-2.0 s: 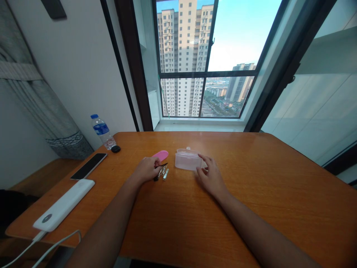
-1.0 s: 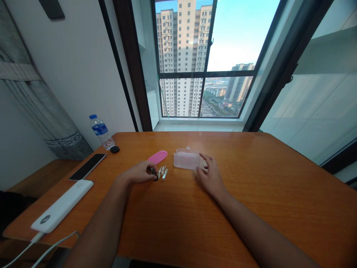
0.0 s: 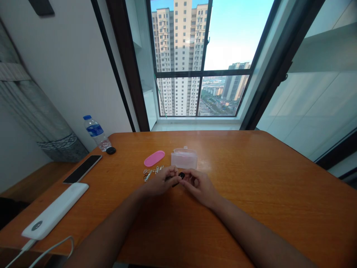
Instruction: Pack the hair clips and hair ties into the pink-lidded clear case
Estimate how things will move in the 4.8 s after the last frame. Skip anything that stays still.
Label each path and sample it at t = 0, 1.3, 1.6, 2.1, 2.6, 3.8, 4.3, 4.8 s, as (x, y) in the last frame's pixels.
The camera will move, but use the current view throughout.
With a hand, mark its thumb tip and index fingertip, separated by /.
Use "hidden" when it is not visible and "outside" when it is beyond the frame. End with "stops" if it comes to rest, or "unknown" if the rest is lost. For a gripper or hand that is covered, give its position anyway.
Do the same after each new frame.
clear plastic case: (184, 159) (184, 159) (184, 159) (184, 159) (184, 159) (184, 159) (185, 159) (178, 164)
black hair clip: (180, 178) (177, 170) (177, 172) (175, 169) (175, 168) (182, 176) (177, 164) (172, 162)
black hair clip: (182, 176) (188, 173) (191, 171) (186, 168) (190, 174) (183, 174) (177, 164) (172, 162)
left hand: (181, 176)/(176, 179) (179, 173)/(177, 162) (179, 173)/(179, 166) (179, 174)/(175, 167) (179, 173)/(173, 168) (181, 176)/(187, 173) (178, 169)/(177, 163) (172, 164)/(172, 162)
right hand: (183, 180)/(180, 174) (187, 169)/(188, 169) (190, 168)/(187, 166) (188, 171)/(182, 167) (190, 168)/(189, 166) (187, 170)/(187, 170) (191, 166)/(192, 154) (187, 176)/(185, 172)

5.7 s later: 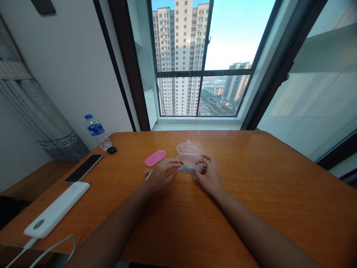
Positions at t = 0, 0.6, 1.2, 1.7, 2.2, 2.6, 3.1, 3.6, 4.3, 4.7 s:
small tan hair tie: (166, 202) (166, 202) (166, 202) (166, 202) (166, 202) (166, 202) (150, 171) hidden hidden hidden
left hand: (177, 171)/(183, 167) (161, 184)/(162, 181) (153, 173)/(150, 175) (146, 170)/(146, 171) (164, 198)/(167, 197) (165, 201)/(166, 199) (149, 173)/(147, 173) (158, 171)/(156, 167) (157, 175)/(156, 169) (155, 171)/(155, 171)
right hand: (196, 170)/(196, 164) (196, 170)/(196, 159) (196, 168)/(199, 155) stops

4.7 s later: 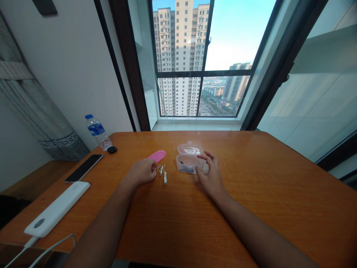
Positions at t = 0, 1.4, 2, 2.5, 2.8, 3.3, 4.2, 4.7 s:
bunch of metal hair clips: (160, 169) (163, 164) (185, 169) (184, 167) (184, 166) (185, 167) (186, 168) (184, 170)
left hand: (155, 171)/(155, 171) (164, 167)/(163, 166) (184, 178)/(180, 174) (185, 177)/(180, 173) (184, 177)/(179, 172) (184, 173)/(185, 167) (183, 173)/(185, 172) (183, 174)/(182, 171)
right hand: (198, 166)/(198, 157) (200, 166)/(199, 158) (188, 175)/(185, 169) (192, 169)/(192, 155) (192, 169)/(190, 158) (190, 172)/(188, 162) (191, 168)/(190, 166) (187, 174)/(188, 169)

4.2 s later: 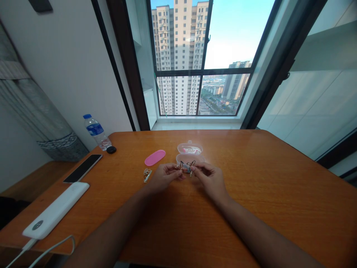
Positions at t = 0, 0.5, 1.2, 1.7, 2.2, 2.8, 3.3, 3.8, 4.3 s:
bunch of metal hair clips: (186, 167) (184, 170) (186, 173) (196, 157) (190, 163) stops
pearl hair clip: (147, 176) (147, 176) (147, 176) (147, 176) (147, 176) (147, 176) (153, 177) (163, 176) (168, 178)
left hand: (184, 173)/(185, 172) (183, 174)/(182, 171) (186, 179)/(187, 173) (174, 162)/(174, 159) (170, 162)/(172, 160) (146, 167)/(145, 170) (148, 181)/(144, 183) (167, 177)/(157, 180) (164, 179)/(164, 179)
right hand: (192, 168)/(190, 166) (187, 174)/(188, 168) (187, 175)/(186, 171) (201, 159)/(201, 158) (199, 160)/(197, 156) (198, 163)/(195, 159) (198, 166)/(194, 161) stops

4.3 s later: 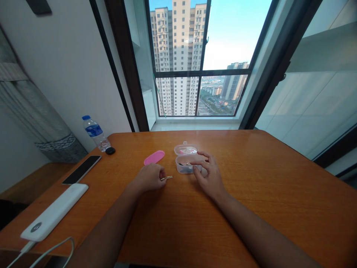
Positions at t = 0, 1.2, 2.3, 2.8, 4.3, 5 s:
pearl hair clip: (167, 178) (179, 177) (179, 172) (179, 172) (179, 176) (183, 173)
pearl hair clip: (167, 178) (182, 179) (181, 172) (182, 173) stops
left hand: (164, 179)/(163, 180) (181, 184)/(179, 174) (182, 178)/(179, 171) (180, 177)/(176, 171) (181, 175)/(182, 167) (180, 177)/(180, 169)
right hand: (195, 167)/(191, 163) (181, 182)/(181, 178) (184, 175)/(183, 173) (185, 177)/(184, 175) (184, 176)/(183, 175) (182, 180)/(182, 176)

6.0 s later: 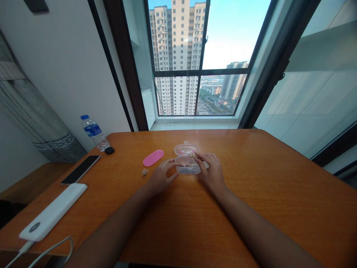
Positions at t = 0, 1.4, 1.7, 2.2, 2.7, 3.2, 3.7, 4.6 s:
clear plastic case: (187, 162) (187, 162) (188, 162) (188, 162) (184, 163) stops
pink oval lid: (153, 158) (156, 157) (159, 156) (165, 152) (180, 160) (180, 162) stops
pearl hair clip: (192, 156) (186, 168) (186, 168) (186, 168) hidden hidden hidden hidden
pearl hair clip: (192, 156) (187, 168) (187, 168) (187, 168) hidden hidden hidden hidden
left hand: (178, 174)/(181, 166) (156, 161)/(151, 153) (159, 161)/(154, 152) (164, 159)/(161, 152) (175, 168)/(176, 159) (175, 168)/(178, 162) (176, 170)/(180, 165) (170, 162)/(172, 159)
right hand: (197, 160)/(194, 154) (198, 160)/(194, 156) (198, 160)/(194, 156) (200, 160)/(199, 154) (189, 169)/(192, 154) (190, 172)/(190, 153) (190, 167)/(188, 155) (192, 164)/(190, 155)

